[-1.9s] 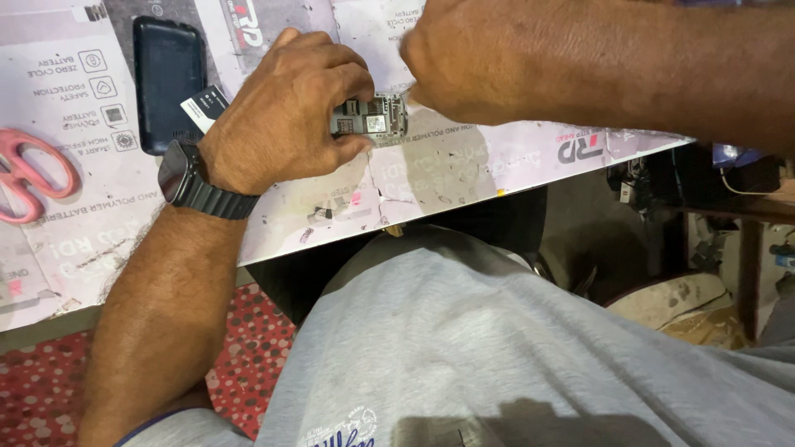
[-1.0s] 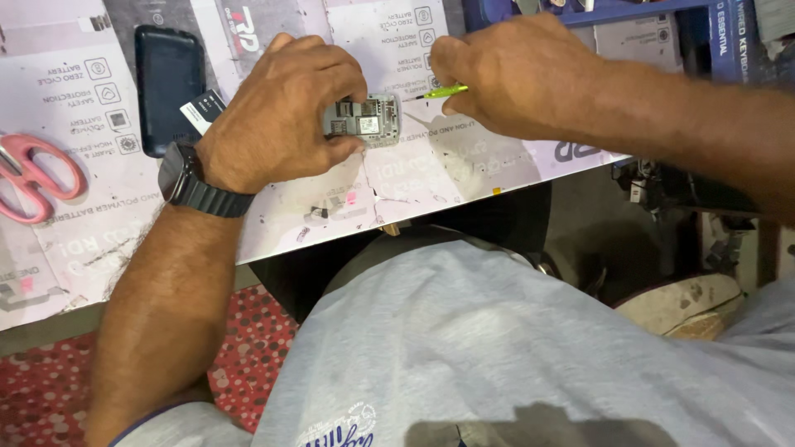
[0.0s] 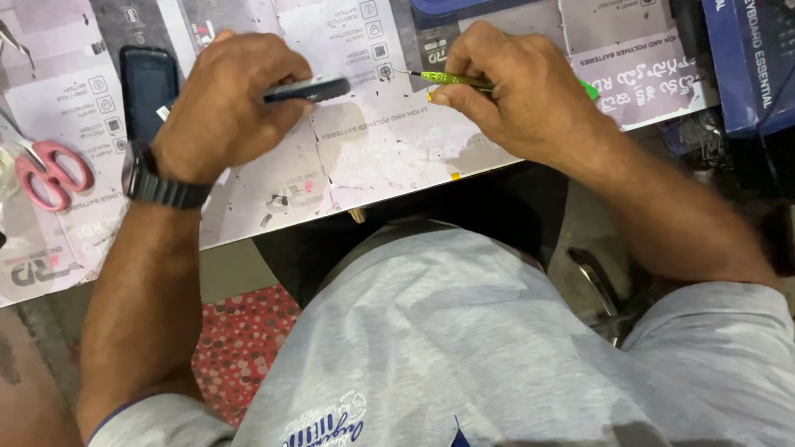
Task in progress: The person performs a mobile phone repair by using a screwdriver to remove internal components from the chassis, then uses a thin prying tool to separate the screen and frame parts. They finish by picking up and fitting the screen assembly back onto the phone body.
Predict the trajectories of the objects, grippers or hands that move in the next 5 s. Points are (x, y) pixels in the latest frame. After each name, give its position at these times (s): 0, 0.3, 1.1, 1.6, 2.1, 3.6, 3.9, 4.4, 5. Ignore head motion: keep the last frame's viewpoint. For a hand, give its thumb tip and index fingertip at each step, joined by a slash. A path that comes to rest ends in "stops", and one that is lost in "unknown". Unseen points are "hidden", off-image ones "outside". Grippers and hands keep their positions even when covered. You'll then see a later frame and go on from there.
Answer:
grey phone body: (298, 92) (306, 132) (312, 127) (310, 125) (306, 121) (321, 54) (329, 66) (331, 73) (331, 77)
yellow-green precision screwdriver: (452, 79) (431, 69) (426, 63) (386, 39) (411, 45) stops
dark blue phone back cover: (149, 94) (149, 94) (165, 69) (111, 102) stops
left hand: (307, 104)/(298, 88) (315, 158)/(307, 131) (205, 133)/(190, 109) (282, 163)/(268, 111) (277, 149)/(263, 96) (296, 65)/(261, 17) (294, 72)/(257, 11) (304, 73)/(266, 21) (314, 76)/(275, 32)
right hand: (434, 95)/(460, 71) (416, 86)/(429, 62) (433, 79)/(436, 60) (408, 64)/(411, 63) (331, 150)/(273, 73) (330, 84)/(280, 12) (332, 76)/(285, 27) (329, 53)/(291, 33) (333, 57)/(293, 44)

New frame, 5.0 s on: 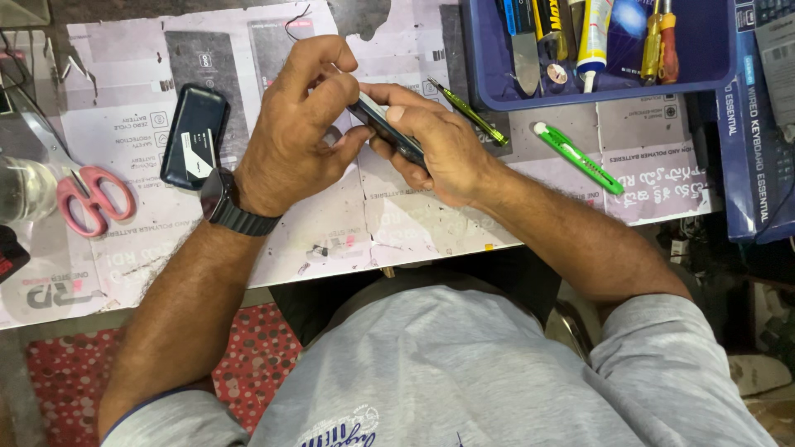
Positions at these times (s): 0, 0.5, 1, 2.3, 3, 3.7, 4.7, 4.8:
grey phone body: (383, 124) (384, 126) (383, 126) (380, 130) (381, 128) (383, 141) (404, 120) (395, 118)
left hand: (378, 129)/(361, 93) (374, 131)/(358, 103) (376, 134)/(361, 108) (362, 132)/(352, 116) (353, 98)/(344, 77) (348, 110)/(343, 95) (333, 119)/(334, 122) (349, 120)/(337, 104)
right hand: (400, 115)/(358, 95) (396, 112)/(360, 96) (398, 112)/(359, 100) (383, 130)/(356, 103) (376, 135)/(359, 70) (382, 154)/(357, 79) (398, 133)/(385, 55) (390, 147)/(383, 64)

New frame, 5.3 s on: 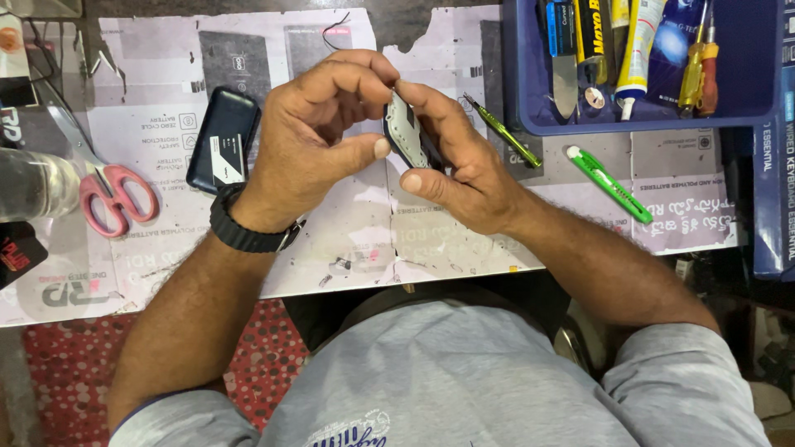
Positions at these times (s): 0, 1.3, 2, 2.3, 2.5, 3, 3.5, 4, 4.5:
grey phone body: (410, 134) (414, 144) (413, 143) (411, 143) (411, 144) (408, 146) (414, 153) stops
left hand: (389, 145)/(383, 108) (380, 156)/(377, 126) (382, 156)/(375, 134) (379, 155)/(373, 133) (377, 155)/(372, 134) (378, 147)/(378, 126) (396, 154)/(385, 136) (399, 153)/(382, 137) (397, 156)/(389, 137)
right hand: (407, 182)/(410, 94) (402, 186)/(403, 101) (407, 184)/(395, 103) (408, 182)/(395, 103) (405, 182)/(395, 104) (409, 177)/(395, 104) (425, 173)/(387, 117) stops

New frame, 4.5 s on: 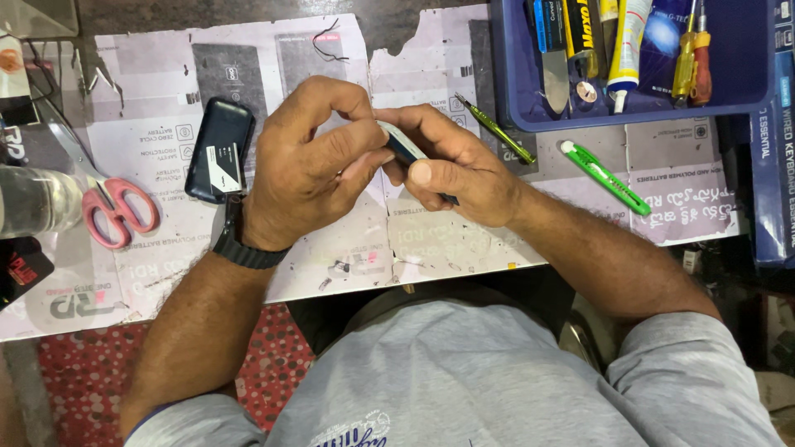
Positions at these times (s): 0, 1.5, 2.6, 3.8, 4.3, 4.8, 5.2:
grey phone body: (409, 150) (403, 145) (401, 128) (397, 122) (389, 128) stops
wide-bladed metal scraper knife: (554, 75) (554, 75) (554, 75) (584, 73) (568, 78) (570, 67) (571, 59)
left hand: (390, 154)/(380, 135) (380, 145)/(379, 138) (405, 125)/(386, 101) (394, 119)/(370, 98) (388, 120)/(363, 97) (384, 119)/(359, 99) (382, 111)/(352, 101)
right hand: (419, 169)/(377, 121) (410, 171)/(386, 112) (383, 173)/(404, 78) (591, 98)/(613, 86) (612, 38)/(624, 27) (559, 63)/(579, 9) (590, 30)/(590, 55)

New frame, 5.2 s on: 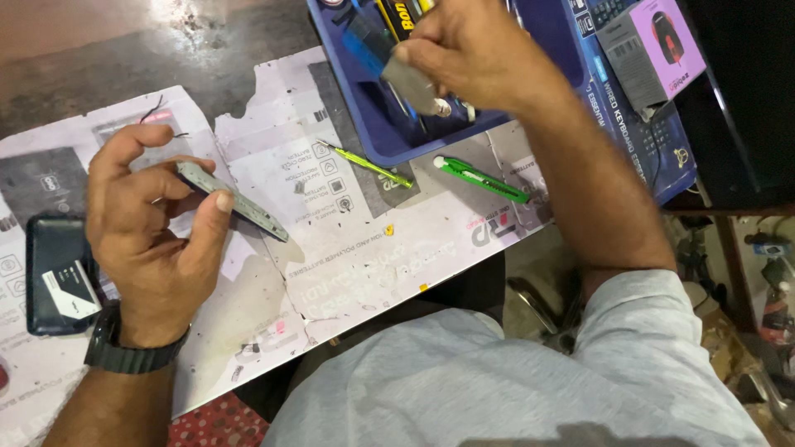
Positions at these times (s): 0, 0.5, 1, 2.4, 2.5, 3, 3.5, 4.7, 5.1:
grey phone body: (232, 201) (237, 197) (244, 194) (243, 184) (243, 187) (246, 194) (226, 203) stops
thin dark metal prying strip: hidden hidden hidden hidden hidden hidden (220, 225) (245, 218) (243, 219)
left hand: (227, 186)/(186, 188) (229, 184)/(188, 181) (238, 179)/(200, 165) (238, 183)/(185, 164) (237, 183)/(187, 164) (247, 186)/(200, 165) (220, 185)/(176, 167) (233, 184)/(200, 169) (232, 182)/(200, 169)
right hand: (411, 54)/(421, 74) (422, 62)/(411, 39) (407, 62)/(405, 56) (495, 52)/(496, 25) (476, 34)/(471, 14) (456, 39)/(454, 10) (310, 244)/(245, 164) (258, 235)/(232, 185) (254, 234)/(235, 189)

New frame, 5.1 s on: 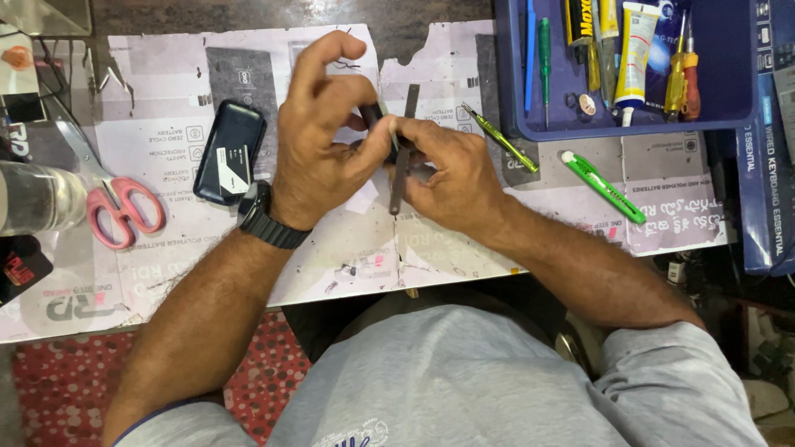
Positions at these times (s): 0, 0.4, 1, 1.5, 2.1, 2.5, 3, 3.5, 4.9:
grey phone body: (383, 130) (345, 73) (407, 89) (408, 113) (410, 119) (409, 129) (410, 133) (418, 129) (407, 140)
thin dark metal prying strip: (402, 149) (463, 205) (492, 218) stops
left hand: (391, 116)/(377, 94) (325, 75)/(294, 44) (385, 117)/(354, 63) (391, 108)/(375, 95) (397, 137)/(379, 102) (392, 133)/(380, 82) (399, 139)/(389, 100) (426, 170)/(429, 122) (400, 147)/(375, 105)
right hand: (385, 171)/(390, 124) (460, 243)/(440, 168) (412, 107)/(384, 60) (415, 135)/(382, 88) (417, 137)/(382, 98) (421, 104)/(382, 97) (422, 102)/(378, 99) (428, 99)/(387, 89) (410, 165)/(376, 119)

